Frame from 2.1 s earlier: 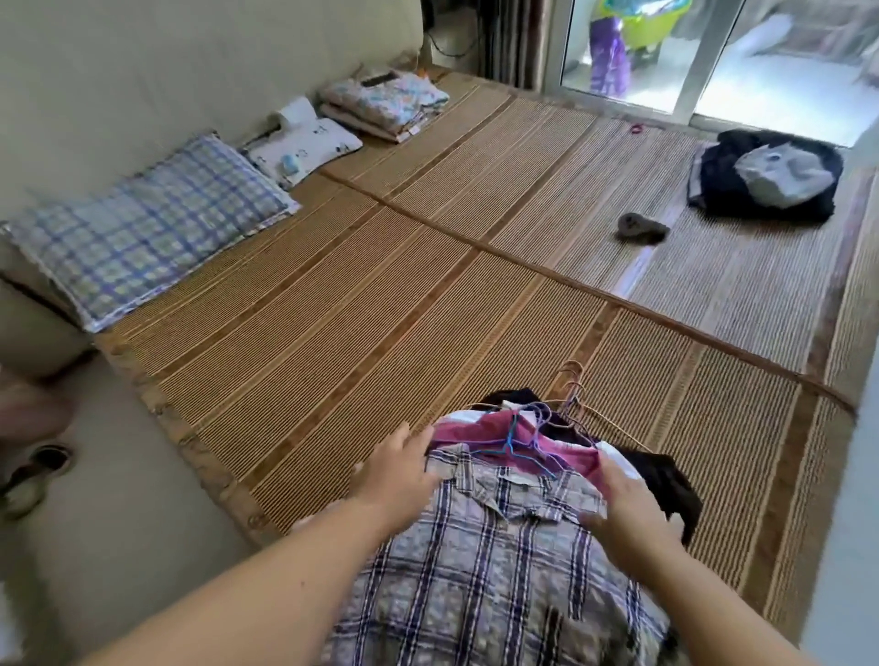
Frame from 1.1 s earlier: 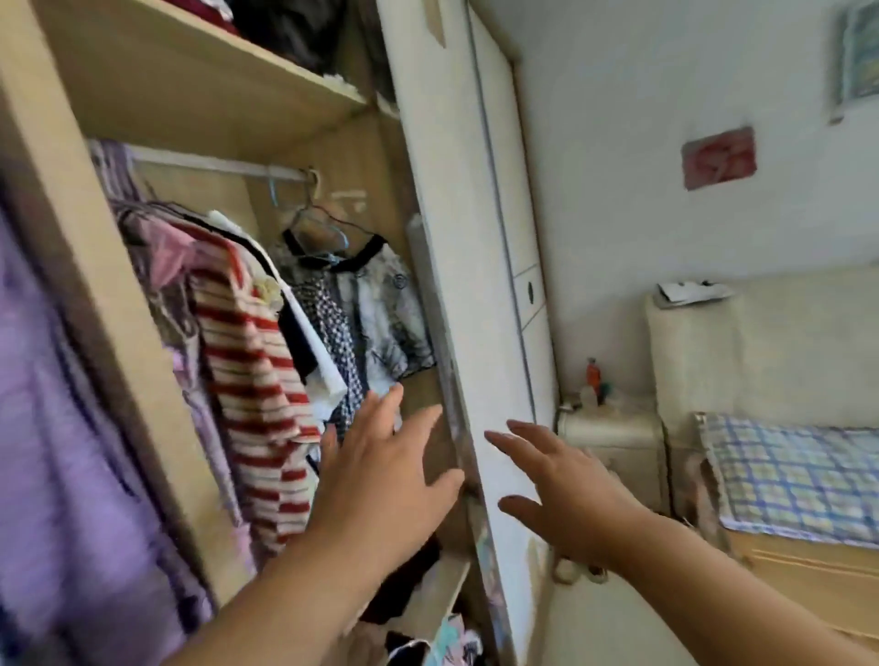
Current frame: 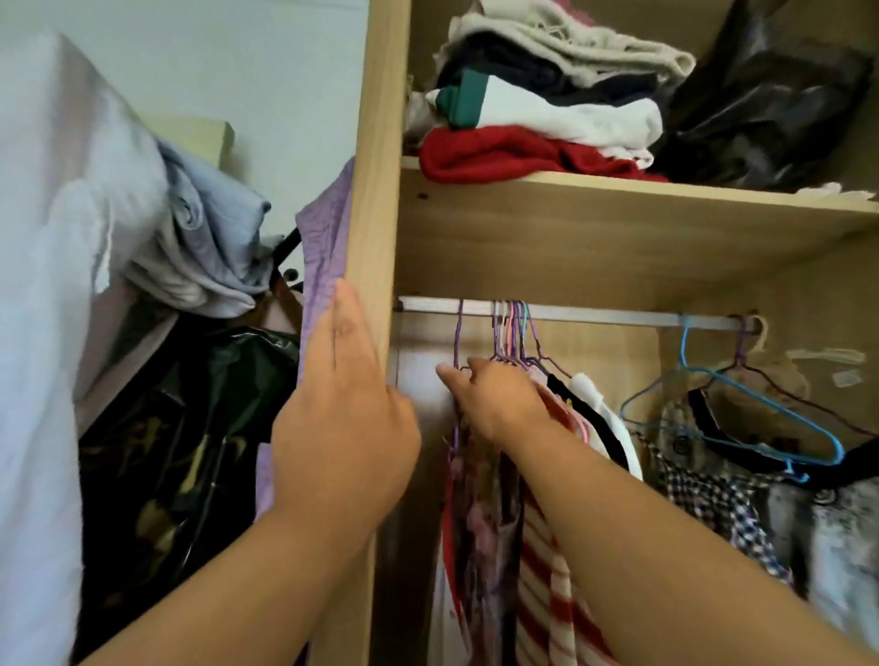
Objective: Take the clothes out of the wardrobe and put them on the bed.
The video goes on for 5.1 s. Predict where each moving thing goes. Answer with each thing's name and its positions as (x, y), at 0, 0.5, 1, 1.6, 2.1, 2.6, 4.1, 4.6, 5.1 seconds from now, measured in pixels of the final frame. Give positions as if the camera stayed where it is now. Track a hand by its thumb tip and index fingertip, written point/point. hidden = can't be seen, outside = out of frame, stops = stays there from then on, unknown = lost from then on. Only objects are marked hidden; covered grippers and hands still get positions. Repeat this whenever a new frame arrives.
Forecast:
white camisole with red trim on hanger: (450, 577) (451, 574) (441, 546) outside outside hidden hidden hidden hidden
left hand: (387, 402)/(340, 296) (385, 384)/(336, 274) (392, 384)/(333, 277) (380, 400)/(340, 297) (680, 616)/(656, 525) outside unknown
right hand: (440, 369)/(469, 383) (500, 369)/(501, 385) (474, 330)/(481, 346) (621, 356)/(627, 376) outside unknown

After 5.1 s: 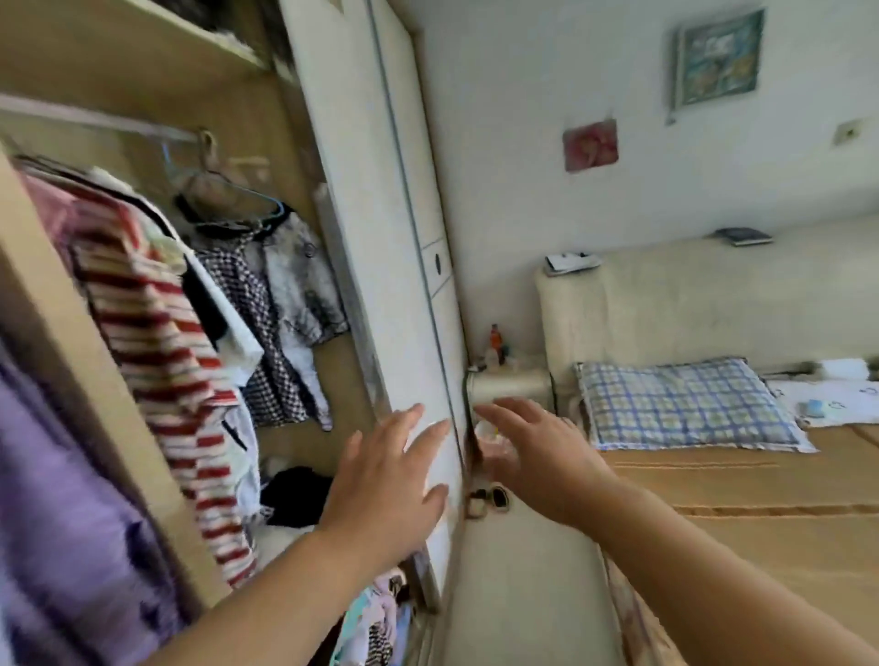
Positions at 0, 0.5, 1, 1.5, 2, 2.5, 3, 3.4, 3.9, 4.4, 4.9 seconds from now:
pink floral dress on hanger: (48, 220) (48, 220) (48, 220) (64, 288) (94, 290) (291, 324) (413, 442) (471, 659) outside outside outside
left hand: (449, 473)/(448, 405) (150, 296)/(130, 228) outside outside outside (179, 229)/(148, 164) (318, 351)/(307, 366) (445, 454)/(448, 467) outside outside outside
right hand: (477, 454)/(469, 394) (208, 300)/(187, 244) (64, 223)/(49, 195) (26, 187)/(29, 186) (75, 143)/(61, 142) (297, 218)/(294, 224) (457, 319)/(458, 323) (613, 528)/(603, 543) outside outside outside

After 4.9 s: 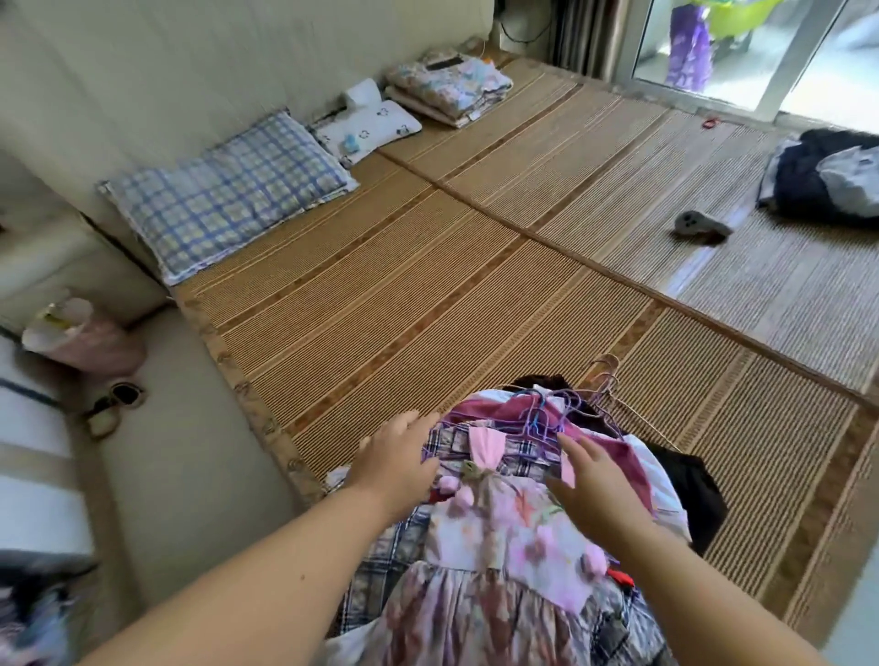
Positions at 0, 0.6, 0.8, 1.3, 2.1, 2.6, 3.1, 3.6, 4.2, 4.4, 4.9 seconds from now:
left hand: (434, 451)/(433, 405) outside unknown
right hand: (547, 477)/(558, 430) outside unknown

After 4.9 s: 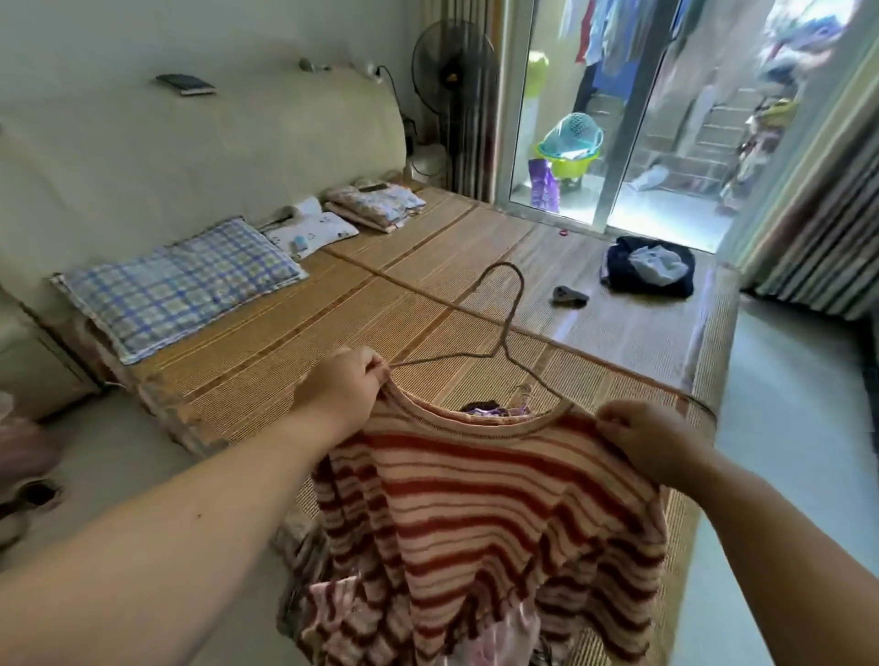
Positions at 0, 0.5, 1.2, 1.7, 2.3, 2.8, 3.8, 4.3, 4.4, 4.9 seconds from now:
red and cream striped shirt on hanger: (481, 529) (490, 498) (445, 493) stops
left hand: (384, 360)/(384, 370) (427, 398)/(427, 406) (315, 412)/(299, 364) unknown
right hand: (592, 418)/(585, 429) (560, 439)/(557, 447) (346, 410)/(324, 376) outside unknown

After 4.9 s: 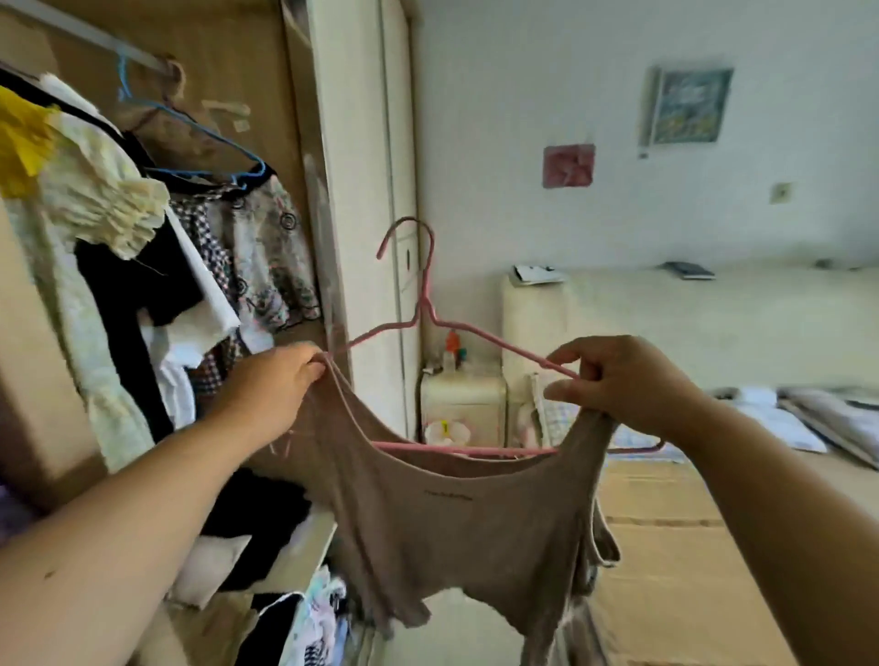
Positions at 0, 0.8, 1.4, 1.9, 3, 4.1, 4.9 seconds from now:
taupe tank top on pink hanger: (460, 542) outside outside outside stops
floral dress with yellow collar on hanger: (69, 275) (69, 275) (69, 275) (69, 275) (69, 275) outside (295, 334)
left hand: (320, 359)/(320, 370) outside outside outside (89, 167)/outside outside (188, 235)/(158, 178)

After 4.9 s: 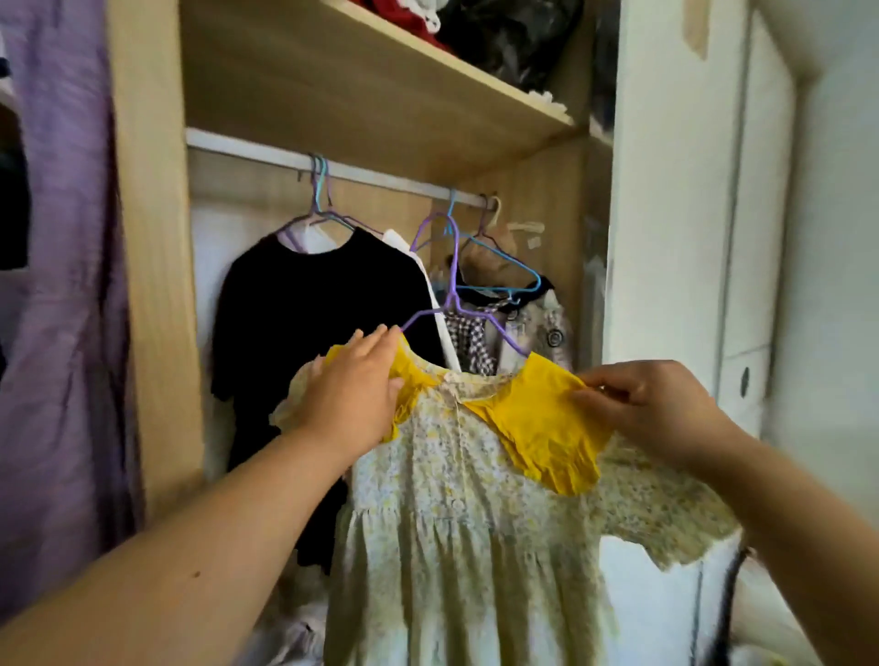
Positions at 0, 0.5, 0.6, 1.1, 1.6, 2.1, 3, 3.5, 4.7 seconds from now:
floral dress with yellow collar on hanger: (467, 515) outside outside hidden hidden hidden hidden hidden hidden
black T-shirt on hanger: (309, 330) (309, 330) (309, 330) (309, 330) (309, 330) (309, 330) (309, 330) (309, 330) (323, 346)
left hand: (400, 373)/(394, 318) (485, 658)/outside outside unknown
right hand: (572, 397)/(563, 399) outside unknown

